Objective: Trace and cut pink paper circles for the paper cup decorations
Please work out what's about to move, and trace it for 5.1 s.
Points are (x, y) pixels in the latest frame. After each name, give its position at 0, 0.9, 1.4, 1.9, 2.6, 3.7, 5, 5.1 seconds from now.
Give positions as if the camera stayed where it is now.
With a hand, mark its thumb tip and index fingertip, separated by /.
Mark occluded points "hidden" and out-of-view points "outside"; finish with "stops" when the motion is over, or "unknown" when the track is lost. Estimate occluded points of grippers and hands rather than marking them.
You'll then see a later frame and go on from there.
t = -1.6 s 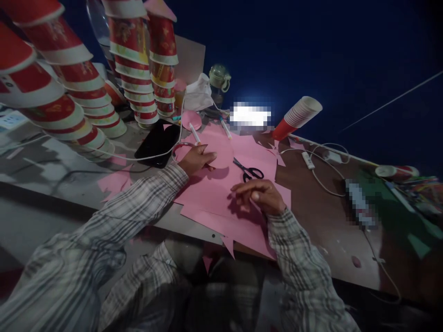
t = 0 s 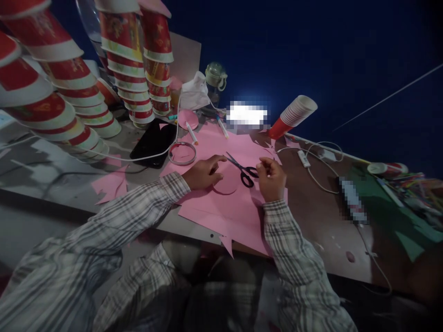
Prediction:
white marker pen: (192, 134) (192, 134) (187, 130) (262, 148) (250, 176) (251, 177) (214, 147) (214, 148)
left hand: (222, 174)/(227, 161) (224, 191)/(226, 189) (222, 193)/(227, 188) (224, 184)/(228, 182) (223, 191)/(227, 175) (223, 191)/(227, 174) (217, 149)/(222, 156) (218, 151)/(220, 157)
right hand: (257, 164)/(257, 160) (225, 144)/(224, 143) (193, 137)/(192, 127) (277, 149)/(259, 147) (248, 175)/(243, 175) (249, 176)/(244, 175) (210, 169)/(210, 162) (209, 171)/(209, 166)

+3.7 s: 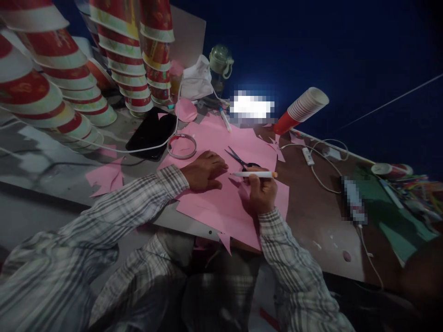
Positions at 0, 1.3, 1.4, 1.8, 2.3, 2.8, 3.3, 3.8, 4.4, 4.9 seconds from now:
pink paper circle: (226, 179) (226, 179) (226, 179) (226, 179) (226, 179) (226, 179) (226, 179) (226, 170) (233, 164) (231, 168)
white marker pen: (254, 174) (219, 142) (218, 142) (220, 132) (221, 123) (238, 144) (238, 145) (237, 147) (246, 149) (243, 153)
left hand: (223, 187)/(227, 170) (219, 143)/(223, 150) (220, 145)/(221, 152) (222, 161)/(225, 161) (225, 170)/(227, 172) (225, 177)/(227, 172) (224, 183)/(225, 174) (221, 174)/(226, 169) (219, 159)/(220, 163) (226, 167)/(221, 170)
right hand: (251, 173)/(246, 171) (210, 164)/(211, 157) (209, 166)/(209, 161) (221, 129)/(215, 123) (218, 133)/(216, 126) (232, 159)/(232, 148) (232, 164)/(233, 151) (231, 167)/(231, 153) (246, 168)/(235, 161) (239, 167)/(233, 169)

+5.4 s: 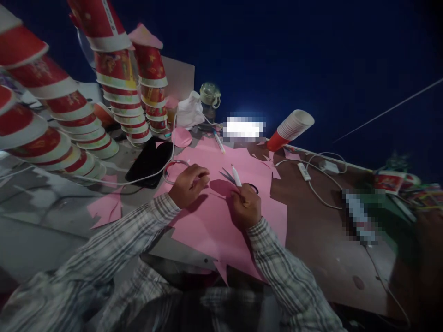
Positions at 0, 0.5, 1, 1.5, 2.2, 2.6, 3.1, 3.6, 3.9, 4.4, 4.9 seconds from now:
pink paper circle: (222, 187) (224, 187) (224, 186) (236, 181) (235, 181) (231, 184) (220, 193) (201, 166) (192, 158) (192, 160) hidden
pink paper circle: (181, 136) (182, 136) (186, 139) (206, 170) (209, 175) stops
white marker pen: (237, 178) (238, 177) (238, 177) (250, 173) (251, 173) (247, 175) (239, 181) (241, 179) (238, 178) stops
left hand: (208, 177)/(210, 175) (197, 158)/(189, 154) (202, 158)/(194, 148) (212, 201)/(211, 180) (207, 188)/(212, 188) (209, 190)/(213, 188) (217, 198)/(214, 182) (195, 169)/(195, 174) (180, 156)/(182, 158) (183, 162)/(187, 158) (196, 171)/(197, 164)
right hand: (234, 191)/(229, 197) (234, 190)/(230, 194) (235, 189)/(232, 194) (244, 184)/(247, 196) (244, 185)/(244, 194) (241, 189)/(237, 190) (233, 196)/(229, 195) (235, 192)/(231, 192) (233, 192)/(230, 192) stops

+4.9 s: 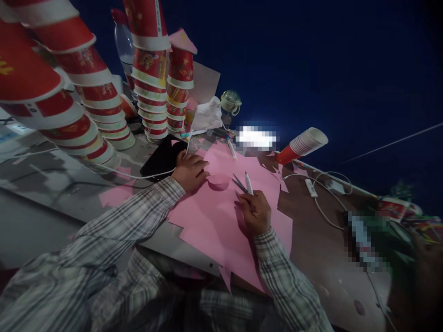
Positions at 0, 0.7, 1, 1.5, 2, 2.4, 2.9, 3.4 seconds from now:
pink paper circle: (218, 181) (223, 185) (223, 188) stops
white marker pen: (249, 184) (252, 166) hidden hidden hidden hidden hidden hidden
left hand: (208, 173)/(209, 166) (217, 193)/(215, 183) stops
right hand: (242, 199)/(239, 197) (236, 182)/(240, 169) (221, 156)/(224, 149) (219, 144)/(224, 143) (218, 141)/(223, 141) (220, 138)/(225, 141) (222, 138)/(226, 138) (218, 142)/(220, 138)

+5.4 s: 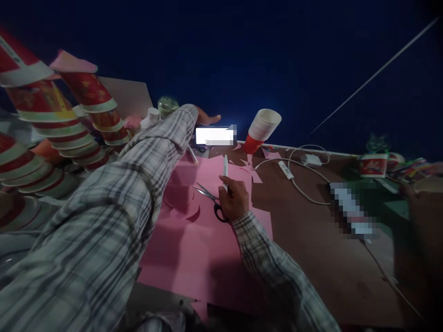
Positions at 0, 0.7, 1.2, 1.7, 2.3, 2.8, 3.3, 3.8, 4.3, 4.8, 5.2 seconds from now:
pink paper circle: (188, 207) (188, 207) (188, 207) (188, 207) (188, 207) (188, 207) (188, 207) (188, 207) (188, 210) (187, 199) (204, 198)
white marker pen: (226, 170) (235, 171) (233, 181) (105, 279) (114, 252) (115, 254) (101, 266) (77, 271) (105, 242) (109, 240) (109, 240)
yellow marker cap: hidden hidden hidden (109, 224) (101, 224) (84, 241) (103, 238) (93, 219) (115, 200) (122, 212) (122, 212)
right hand: (221, 187)/(217, 177) (222, 186)/(218, 177) (219, 188)/(217, 178) (191, 229)/(178, 222) (182, 233)/(173, 227) (184, 232)/(175, 224) (185, 230)/(176, 222) (184, 230)/(186, 204) (199, 217)/(190, 209) (203, 211)/(196, 211) (217, 208)/(204, 204)

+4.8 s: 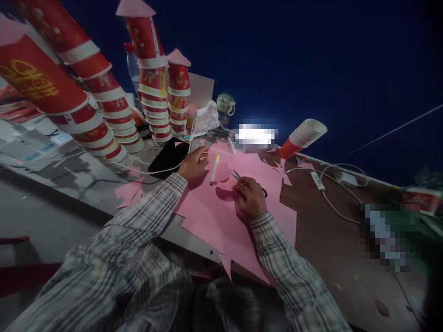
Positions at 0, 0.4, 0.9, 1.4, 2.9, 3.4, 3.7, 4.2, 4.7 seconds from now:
pink paper circle: (224, 178) (242, 179) (239, 182) (230, 183) (224, 193) stops
white marker pen: (215, 170) (215, 170) (215, 170) (215, 170) (215, 170) (211, 162) (212, 164) (229, 162) (237, 179)
yellow marker cap: (217, 158) (217, 158) (217, 158) (217, 158) (217, 158) (213, 155) (214, 156) (238, 149) (277, 175)
left hand: (210, 160)/(211, 150) (222, 168)/(223, 171) (234, 178)/(234, 176) (229, 176)/(228, 179) (228, 184)/(231, 176) (213, 162)/(214, 163) (214, 173)/(216, 163) (218, 166)/(224, 156) (231, 184)/(234, 179)
right hand: (238, 190)/(232, 189) (254, 188)/(245, 181) (251, 189)/(242, 183) (239, 191)/(243, 174) (250, 182)/(250, 176) (253, 180)/(253, 175) (252, 181)/(252, 175) (257, 179)/(255, 172) (278, 174)/(272, 174)

